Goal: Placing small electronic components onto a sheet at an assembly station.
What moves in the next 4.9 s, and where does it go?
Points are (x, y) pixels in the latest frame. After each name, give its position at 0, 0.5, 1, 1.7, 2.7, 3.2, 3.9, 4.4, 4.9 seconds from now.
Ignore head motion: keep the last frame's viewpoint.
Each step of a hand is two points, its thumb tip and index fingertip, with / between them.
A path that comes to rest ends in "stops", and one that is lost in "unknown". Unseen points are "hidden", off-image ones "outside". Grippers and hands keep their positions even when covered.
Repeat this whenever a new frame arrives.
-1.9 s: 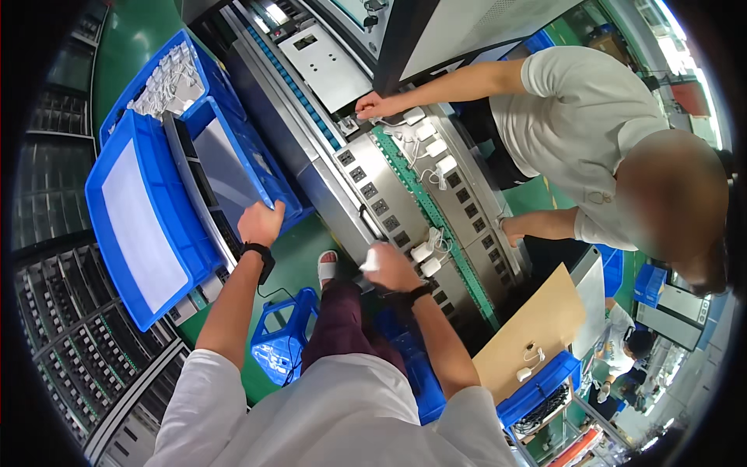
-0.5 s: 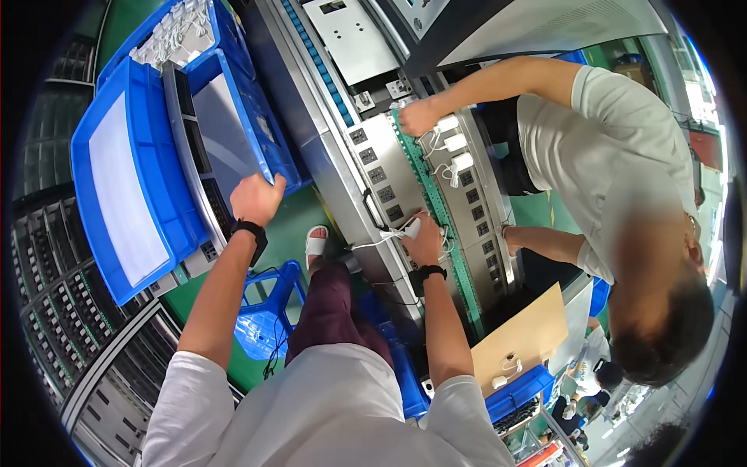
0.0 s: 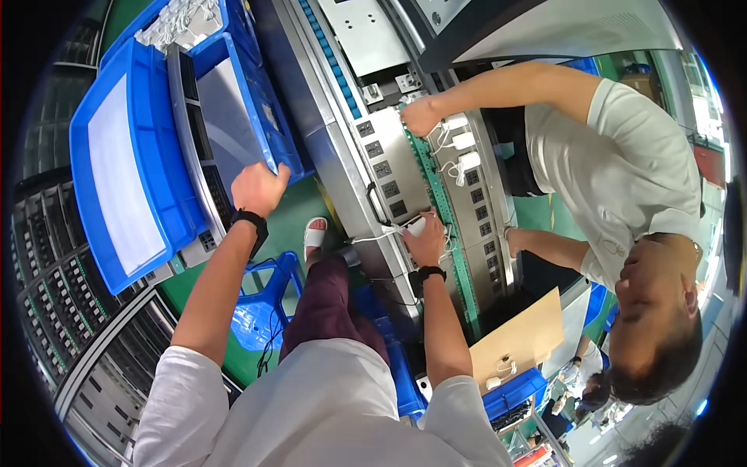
right hand: (407, 232)/(423, 214) (405, 228)/(426, 214) (404, 226)/(428, 211) (365, 225)/(370, 217) (447, 213)/(453, 216) (439, 207)/(447, 213) (408, 240)/(415, 239) (396, 242)/(407, 236) (389, 240)/(398, 236)

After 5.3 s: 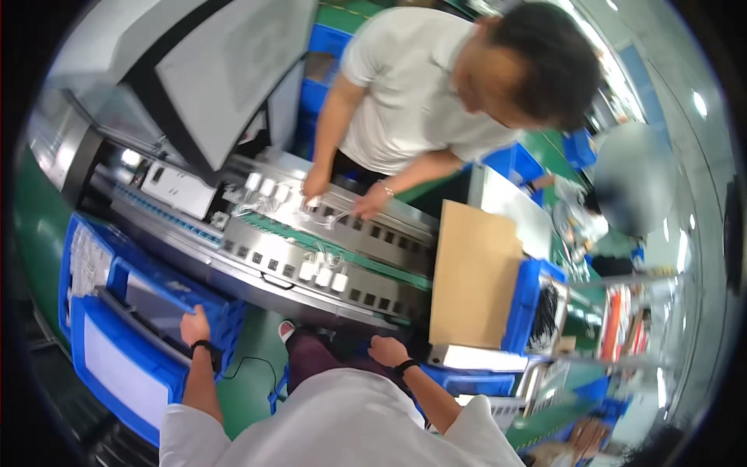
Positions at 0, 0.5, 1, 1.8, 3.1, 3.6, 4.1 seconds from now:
right hand: (371, 352)/(378, 351) (430, 364)/(449, 356) (427, 360)/(441, 353) (435, 362)/(447, 353) (429, 357)/(441, 349) stops

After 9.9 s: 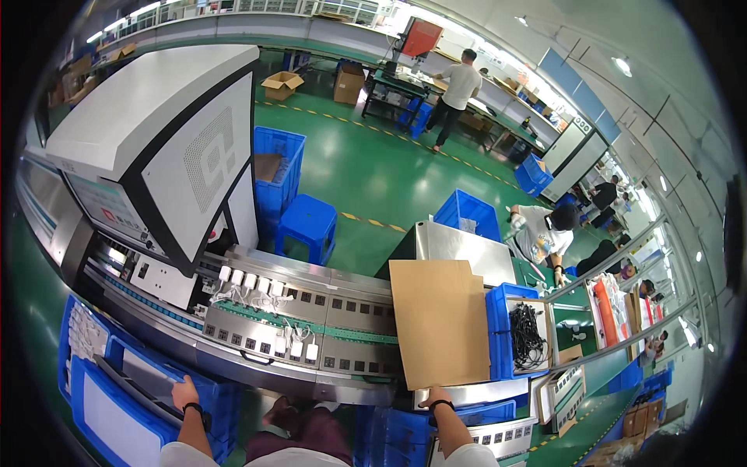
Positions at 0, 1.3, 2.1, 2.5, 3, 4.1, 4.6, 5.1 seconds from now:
left hand: (183, 376)/(183, 388) (184, 378)/(184, 390) (195, 378)/(185, 375) (337, 384)/(330, 372) (410, 384)/(399, 369) (406, 373)/(404, 351) (329, 408)/(325, 395) (186, 394)/(173, 380)

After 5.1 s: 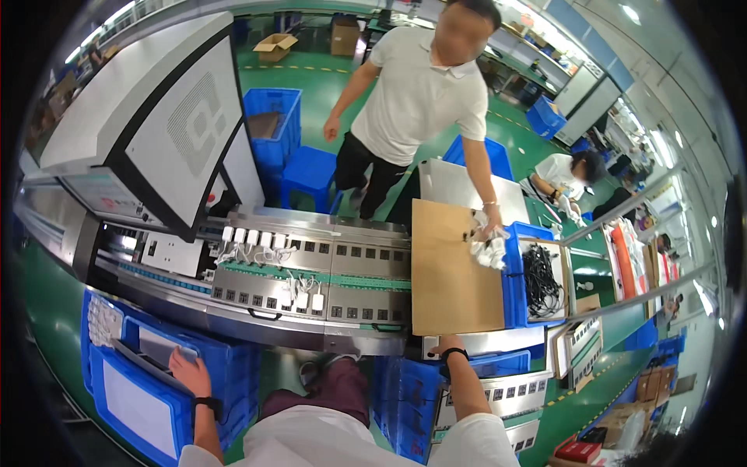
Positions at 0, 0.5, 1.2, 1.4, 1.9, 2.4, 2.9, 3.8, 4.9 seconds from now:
white charger with cable: hidden hidden hidden (471, 282) (471, 282) (471, 282) (468, 278) (462, 270) (465, 283)
left hand: (196, 360)/(182, 348) (210, 358)/(194, 353) (210, 360)/(193, 353) stops
right hand: (431, 353)/(440, 339) (429, 352)/(439, 339) (431, 350)/(439, 340) (432, 351)/(439, 339) (430, 351)/(438, 338) (438, 335)/(444, 329) (456, 293)/(457, 291) (466, 267)/(472, 266) (476, 267)/(472, 268)

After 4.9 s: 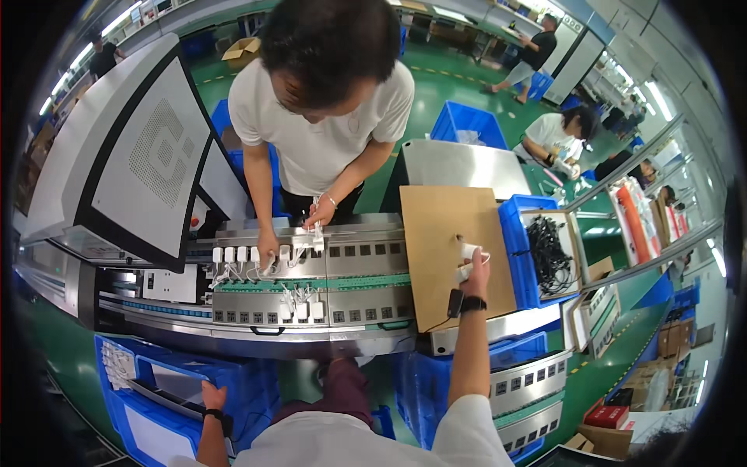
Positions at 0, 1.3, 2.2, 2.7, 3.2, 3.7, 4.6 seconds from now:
white charger with cable: (465, 272) (283, 401) (318, 380) (311, 362) (268, 319) (271, 313) (266, 316)
white charger with cable: (469, 251) (280, 392) (267, 381) (277, 367) (268, 371) (264, 349) (270, 345)
left hand: (223, 388)/(207, 383) (292, 395)/(291, 377) (264, 379)/(270, 367) (278, 363)/(283, 356) (276, 377)/(274, 366) (273, 357)/(271, 346) (275, 345)/(276, 339)
right hand: (475, 249)/(471, 250) (295, 390)/(293, 383) (342, 353)/(334, 348) (317, 362)/(319, 351) (275, 329)/(277, 308) (279, 323)/(276, 301) (443, 323)/(455, 314)

